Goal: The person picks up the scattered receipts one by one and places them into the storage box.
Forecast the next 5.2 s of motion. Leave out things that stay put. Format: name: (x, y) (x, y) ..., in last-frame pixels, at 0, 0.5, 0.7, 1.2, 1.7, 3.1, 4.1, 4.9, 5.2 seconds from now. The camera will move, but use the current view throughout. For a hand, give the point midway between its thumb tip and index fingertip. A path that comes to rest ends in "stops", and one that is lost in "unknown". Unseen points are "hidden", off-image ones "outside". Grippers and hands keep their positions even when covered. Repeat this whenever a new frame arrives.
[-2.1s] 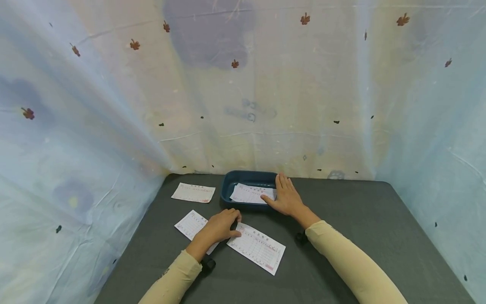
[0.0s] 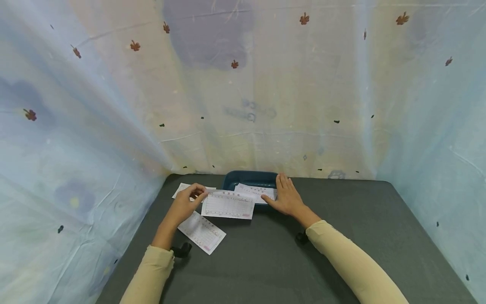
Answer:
white printed receipt: (229, 204) (228, 191) (231, 188) (237, 186) (245, 186) (254, 192) stops
left hand: (204, 194) (202, 185) (204, 182) (212, 179) (221, 178) (234, 182) (229, 184) (212, 190) (205, 194)

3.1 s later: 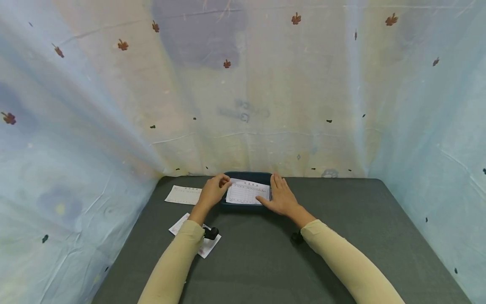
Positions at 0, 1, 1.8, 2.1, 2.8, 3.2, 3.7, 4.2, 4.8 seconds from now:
left hand: (227, 183) (223, 186) (206, 192) (199, 196) (188, 210) (185, 214) (186, 218) stops

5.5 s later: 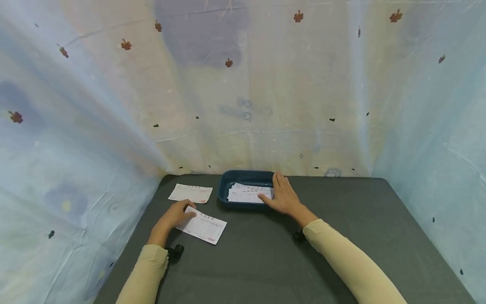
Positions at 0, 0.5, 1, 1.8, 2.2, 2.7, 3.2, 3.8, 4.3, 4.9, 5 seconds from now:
white printed receipt: (201, 225) (202, 221) (203, 214) (195, 202) (204, 195) (214, 186) (227, 185) (240, 186) (249, 189) stops
left hand: (191, 213) (190, 207) (186, 200) (178, 188) (185, 182) (194, 176) (209, 174) (223, 174) (233, 176) (237, 180) (237, 181)

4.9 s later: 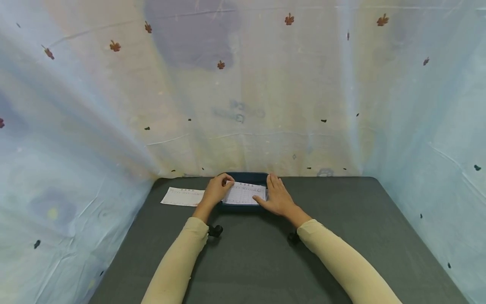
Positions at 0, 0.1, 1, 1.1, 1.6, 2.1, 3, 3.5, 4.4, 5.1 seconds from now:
left hand: (231, 182) (231, 183) (230, 185) (229, 184) (221, 183) (207, 184) (179, 189) (168, 192) (167, 197) (163, 200)

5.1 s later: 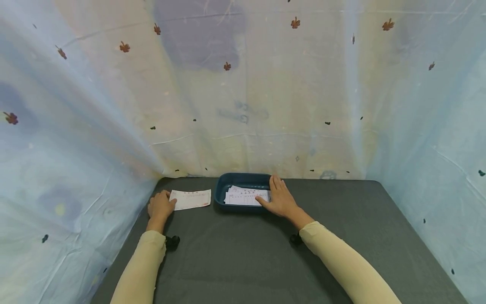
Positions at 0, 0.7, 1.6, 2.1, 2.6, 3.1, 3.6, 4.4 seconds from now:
cream receipt with red print: (191, 199) (192, 191) (197, 177) (202, 171) (217, 176) (229, 179) (237, 184) (248, 191)
left hand: (167, 198) (166, 190) (171, 176) (176, 171) (191, 174) (205, 176) (215, 179) (226, 183)

